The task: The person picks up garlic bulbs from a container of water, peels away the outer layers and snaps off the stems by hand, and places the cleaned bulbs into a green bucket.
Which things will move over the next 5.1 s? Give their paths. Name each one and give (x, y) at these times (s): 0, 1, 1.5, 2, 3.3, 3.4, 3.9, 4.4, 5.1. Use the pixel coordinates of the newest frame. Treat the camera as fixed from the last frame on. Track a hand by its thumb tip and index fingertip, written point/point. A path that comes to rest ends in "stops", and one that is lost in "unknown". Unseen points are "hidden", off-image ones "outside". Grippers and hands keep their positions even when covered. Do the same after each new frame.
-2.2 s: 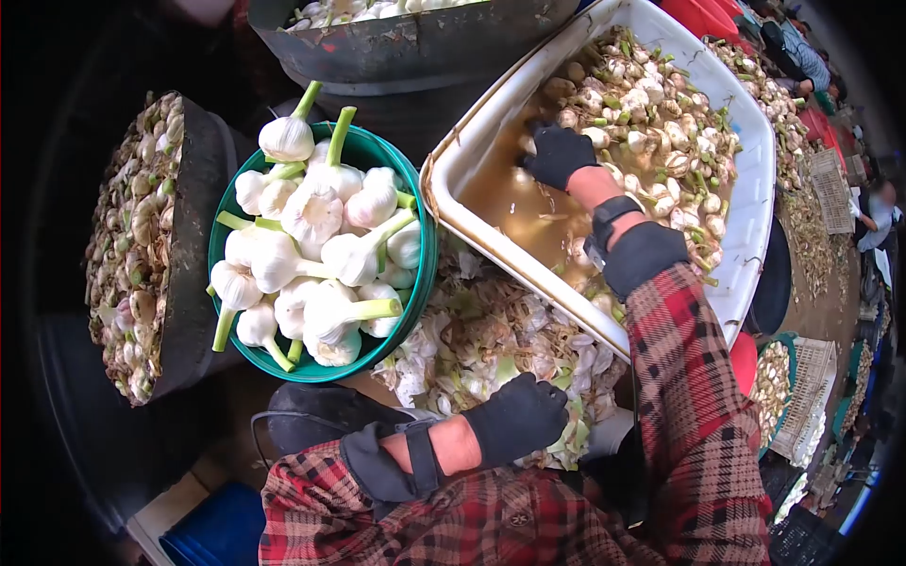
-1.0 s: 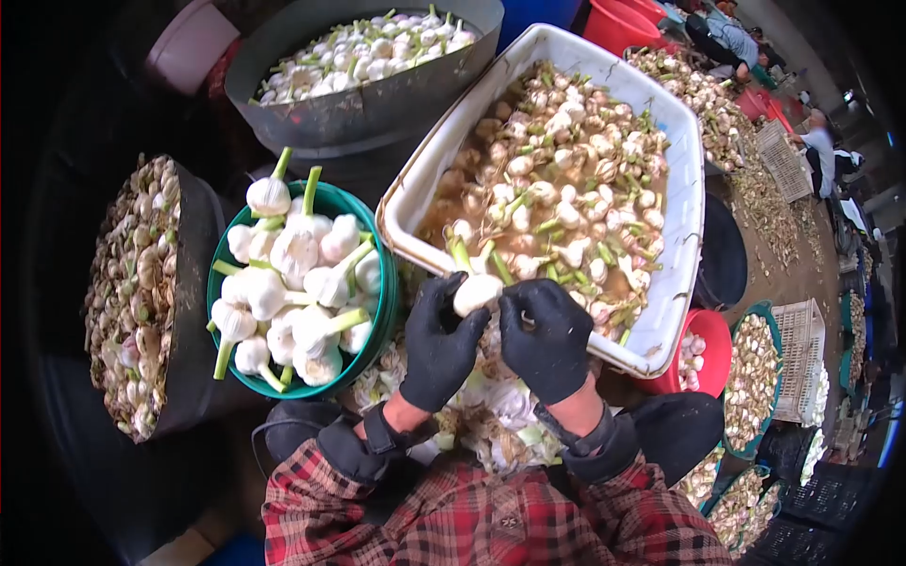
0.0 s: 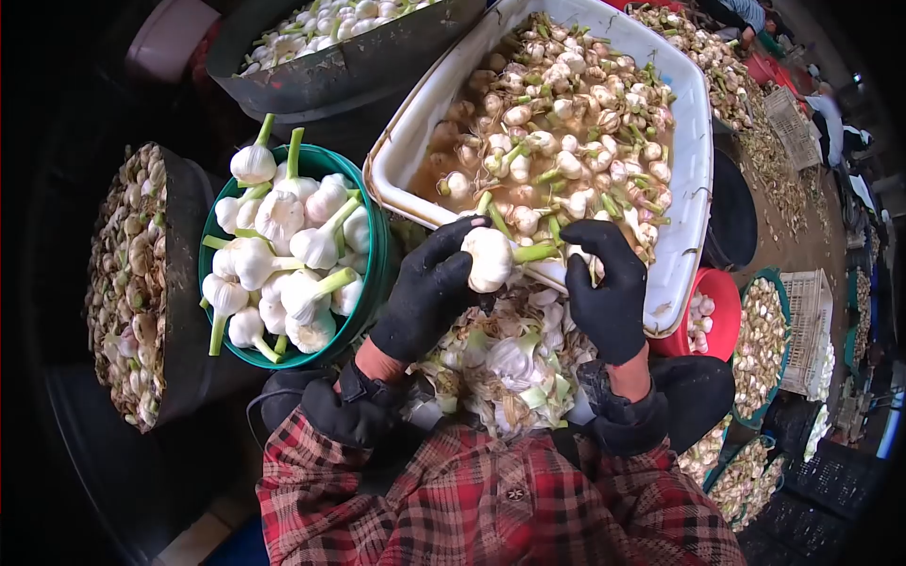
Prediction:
garlic bulb with green stem: (487, 259) (503, 288) (503, 286) (449, 249) (457, 294) (463, 297) (472, 301) (454, 312) (471, 338)
garlic bulb with brownish skin: hidden hidden hidden hidden (460, 227) (455, 230) (463, 245) (482, 258) (495, 279)
left hand: (482, 266)/(487, 226) (510, 308)/(499, 253) (508, 318)/(515, 243) (440, 242)/(445, 225) (464, 245)/(460, 212) (463, 245)/(441, 205) (471, 263)/(445, 221) (465, 263)/(485, 229) (506, 291)/(511, 277)
right hand: (570, 258)/(567, 241) (527, 280)/(533, 274) (539, 262)/(537, 263) (496, 375)/(490, 358) (503, 232)/(498, 206) (495, 239)/(495, 218) (502, 247)/(504, 247) (562, 251)/(556, 235) (528, 282)/(524, 272)

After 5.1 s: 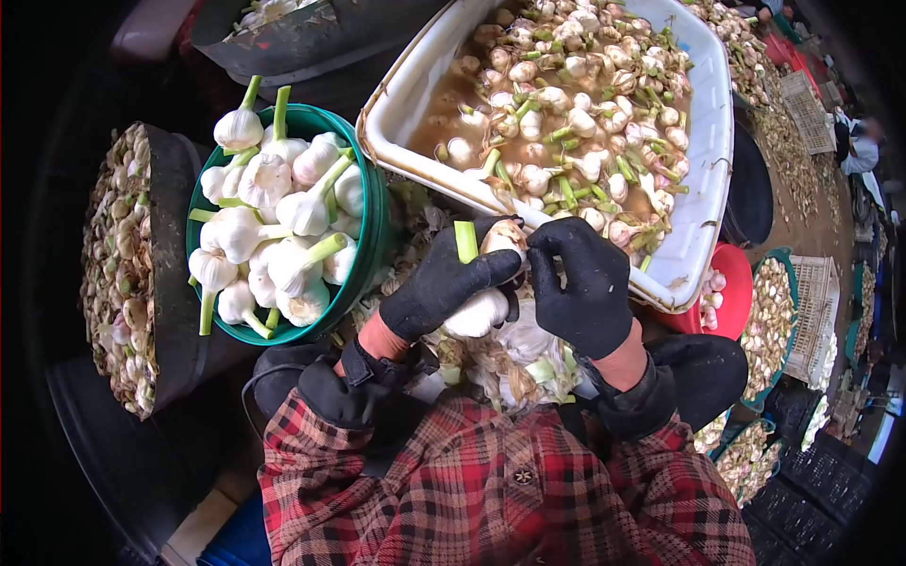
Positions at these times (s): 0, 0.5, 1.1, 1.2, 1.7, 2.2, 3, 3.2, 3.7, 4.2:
garlic bulb with green stem: (476, 311) (477, 309) (472, 335) (472, 328) (490, 277) (483, 290) (487, 342) (485, 360) hidden hidden
garlic bulb with brownish skin: (504, 245) (501, 243) (515, 274) (515, 264) (516, 264) (525, 270) (530, 282) (527, 307) outside hidden
left hand: (516, 259)/(522, 242) (507, 258)/(523, 220) (523, 304)/(533, 229) (521, 299)/(528, 228) (530, 282)/(515, 243) (533, 307)/(521, 225) (533, 314)/(523, 277) (526, 326)/(533, 278) (389, 30)/(392, 10) (547, 257)/(531, 218)
right hand: (542, 249)/(538, 237) (535, 256)/(538, 239) (541, 262)/(544, 255) (540, 260)/(544, 247) (544, 257)/(545, 251) (548, 250)/(547, 239) (553, 274)/(559, 273) (570, 267)/(579, 263) (586, 306)/(594, 295) (539, 174)/(536, 141)

